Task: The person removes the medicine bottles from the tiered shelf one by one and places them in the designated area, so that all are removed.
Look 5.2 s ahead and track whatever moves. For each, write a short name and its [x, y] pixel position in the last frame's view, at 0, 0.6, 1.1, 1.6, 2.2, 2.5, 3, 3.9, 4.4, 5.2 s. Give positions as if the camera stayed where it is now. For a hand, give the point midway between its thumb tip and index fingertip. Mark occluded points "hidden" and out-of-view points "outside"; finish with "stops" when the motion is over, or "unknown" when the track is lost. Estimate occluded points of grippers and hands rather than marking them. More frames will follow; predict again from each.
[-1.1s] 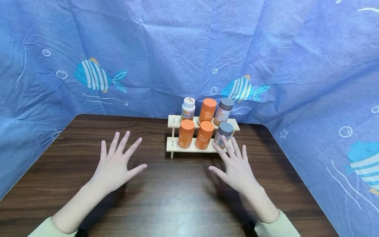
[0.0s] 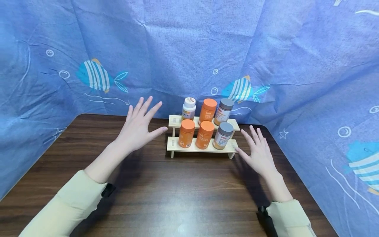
small white medicine bottle with yellow label: [189, 109] [189, 109] [189, 109] [190, 110] [185, 105] [174, 97] [159, 99] [150, 112] [150, 120] [151, 121]
left hand: [163, 116] [182, 102] [193, 101] [192, 102] [187, 93] [176, 87] [160, 88] [148, 103] [148, 112] [150, 114]
right hand: [240, 140] [237, 141] [235, 145] stops

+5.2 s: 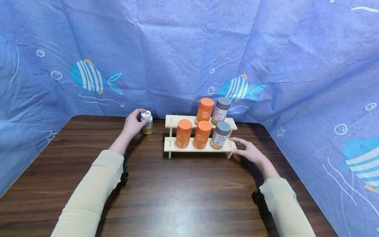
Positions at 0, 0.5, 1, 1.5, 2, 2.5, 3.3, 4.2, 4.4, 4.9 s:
orange medicine bottle: [205, 111] [205, 111] [205, 111] [205, 111] [205, 111] [205, 111] [205, 111] [204, 110] [204, 110] [198, 105]
left hand: [146, 114] [148, 110] [152, 104] [160, 100] [178, 97] [196, 100] [209, 100] [208, 102] [207, 102] [201, 94]

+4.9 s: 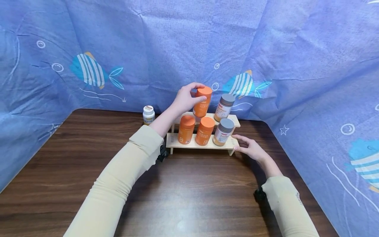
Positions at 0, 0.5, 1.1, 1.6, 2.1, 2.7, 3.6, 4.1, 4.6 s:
orange medicine bottle: [203, 102] [194, 96] [177, 96] [161, 96] [147, 97] [135, 104] [129, 110] [132, 115] [133, 116]
left hand: [206, 91] [197, 84] [178, 83] [159, 83] [144, 85] [131, 92] [124, 101] [126, 106] [126, 108]

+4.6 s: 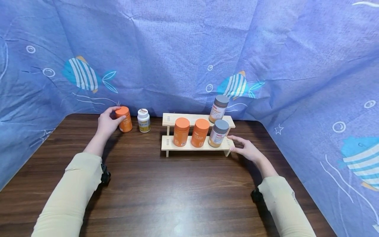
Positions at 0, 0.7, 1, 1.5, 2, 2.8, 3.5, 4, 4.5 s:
left hand: [120, 111] [119, 109] [121, 107] [126, 100] [135, 97] [153, 88] [178, 85] [196, 88] [212, 93]

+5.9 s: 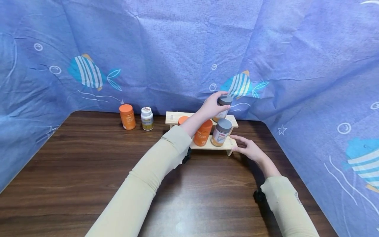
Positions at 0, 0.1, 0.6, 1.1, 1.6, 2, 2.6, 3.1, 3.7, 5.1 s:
gray-lidded medicine bottle: [222, 109] [222, 109] [222, 109] [222, 109] [225, 108] [221, 104] [215, 96] [211, 95] [199, 97] [152, 104]
left hand: [230, 98] [230, 98] [228, 99] [228, 99] [231, 98] [227, 93] [222, 85] [217, 83] [203, 84] [152, 90]

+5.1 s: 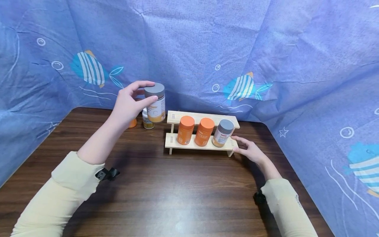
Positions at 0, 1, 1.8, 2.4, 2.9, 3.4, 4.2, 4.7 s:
gray-lidded medicine bottle: [155, 103] [116, 109] [109, 111] [110, 114] [112, 115] [114, 113] stops
left hand: [155, 89] [111, 97] [103, 100] [105, 104] [107, 106] [107, 106] [117, 101] [127, 100]

